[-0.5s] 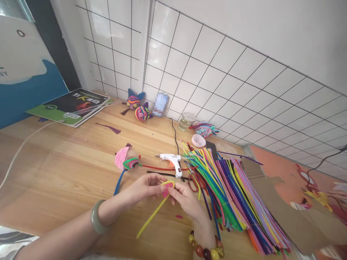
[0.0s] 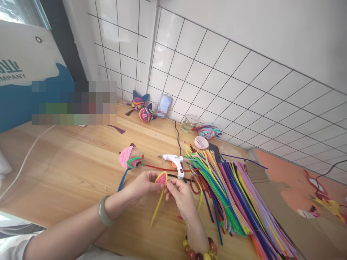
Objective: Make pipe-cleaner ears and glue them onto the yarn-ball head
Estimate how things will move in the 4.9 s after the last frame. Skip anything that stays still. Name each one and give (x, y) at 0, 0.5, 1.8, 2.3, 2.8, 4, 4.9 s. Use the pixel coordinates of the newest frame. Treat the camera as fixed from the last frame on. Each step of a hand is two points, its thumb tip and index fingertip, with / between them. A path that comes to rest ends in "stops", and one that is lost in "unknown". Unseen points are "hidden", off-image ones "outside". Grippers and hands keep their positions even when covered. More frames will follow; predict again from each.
pink and yellow pipe-cleaner ear: (162, 180) (159, 174) (159, 177) (159, 185) (158, 196) (159, 192) (160, 189)
left hand: (167, 187)/(167, 184) (164, 181)/(162, 177) (165, 183)/(163, 181) (163, 175)/(162, 181) (164, 191)/(163, 194) (165, 188)/(163, 191) (165, 185)/(163, 187)
right hand: (167, 181)/(165, 186) (164, 184)/(163, 182) (166, 186)/(162, 186) (166, 188)/(163, 191) (165, 196)/(161, 200) (167, 191)/(164, 194) (169, 188)/(164, 189)

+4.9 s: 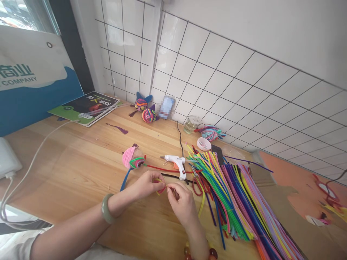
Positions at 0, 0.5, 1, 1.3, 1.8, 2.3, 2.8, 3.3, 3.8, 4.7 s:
pink and yellow pipe-cleaner ear: (162, 189) (162, 185) (161, 181) (160, 180) (160, 179) (161, 181) (160, 179) (157, 175) stops
left hand: (167, 185)/(165, 188) (166, 182)/(164, 186) (167, 179)/(166, 183) (165, 178)/(164, 182) (166, 178)/(165, 181) (166, 180)/(166, 183) (165, 178)/(165, 182) (161, 171)/(160, 176) (161, 170)/(158, 176) (162, 172)/(160, 178)
right hand: (171, 188)/(166, 190) (171, 187)/(166, 187) (171, 183)/(166, 182) (170, 182)/(166, 180) (169, 181)/(166, 181) (170, 182)/(167, 183) (170, 181)/(166, 180) (163, 183)/(162, 178) (164, 183)/(163, 177) (162, 182)/(160, 187)

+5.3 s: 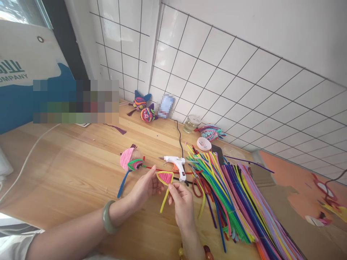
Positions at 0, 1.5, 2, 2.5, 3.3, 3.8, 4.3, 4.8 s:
pink and yellow pipe-cleaner ear: (165, 178) (160, 191) (160, 193) (159, 191) (161, 192) stops
left hand: (157, 167)/(165, 178) (167, 180)/(164, 190) (168, 185)/(163, 193) (168, 185)/(160, 191) (167, 184)/(163, 192) (168, 186)/(165, 193) (168, 190)/(168, 185) (169, 190)/(167, 191)
right hand: (169, 184)/(168, 190) (167, 195)/(168, 201) (167, 194)/(168, 201) (169, 189)/(168, 199) stops

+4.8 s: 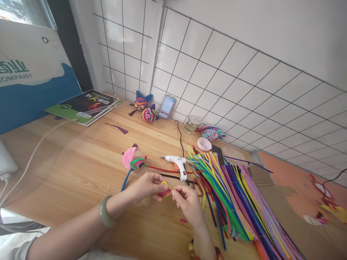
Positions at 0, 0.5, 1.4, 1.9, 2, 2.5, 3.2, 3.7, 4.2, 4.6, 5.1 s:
pink and yellow pipe-cleaner ear: (165, 191) (164, 191) (164, 190) (164, 190) (164, 191) (165, 188) (165, 188) (164, 190) (164, 191) (163, 189) (161, 181)
left hand: (171, 188)/(169, 189) (170, 184)/(167, 189) (169, 183)/(168, 187) (171, 183)/(168, 188) (171, 183)/(169, 188) (170, 182)/(168, 186) (170, 182)/(168, 186) (171, 185)/(169, 191) (171, 184)/(168, 189) (169, 180)/(165, 186) (165, 173)/(162, 180)
right hand: (172, 190)/(172, 196) (172, 188)/(170, 193) (171, 187)/(169, 187) (172, 187)/(169, 191) (172, 188)/(169, 191) (174, 186)/(172, 191) (175, 187)/(170, 185) (171, 189)/(168, 192) (173, 188)/(171, 192) (180, 184)/(175, 183) (186, 169)/(184, 169)

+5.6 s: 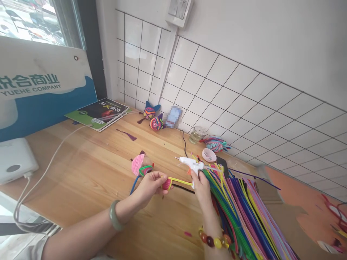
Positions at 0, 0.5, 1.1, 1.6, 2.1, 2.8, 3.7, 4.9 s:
pink and yellow pipe-cleaner ear: (167, 184) (166, 181) (165, 176) stops
white hot glue gun: (192, 165) (205, 193) (189, 198) (186, 198) stops
right hand: (192, 171)/(190, 173) (200, 200)/(194, 206) (186, 207)/(187, 196) stops

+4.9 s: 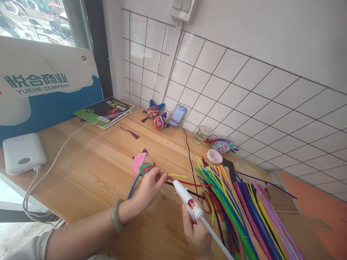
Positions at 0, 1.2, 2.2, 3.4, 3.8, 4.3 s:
pink and yellow pipe-cleaner ear: (166, 178) (166, 178) (166, 177) (166, 181) (169, 186) (170, 188)
white hot glue gun: (188, 200) (186, 200) (187, 200) (180, 166) stops
left hand: (168, 174)/(167, 178) (169, 175)/(167, 178) (169, 174)/(167, 178) (167, 173)/(165, 179) (171, 178)/(168, 184) (172, 180)/(169, 185)
right hand: (185, 208)/(187, 197) (184, 208)/(186, 197) (184, 208)/(185, 197) (186, 166)/(185, 178) (185, 187)/(180, 180) (182, 191)/(174, 186)

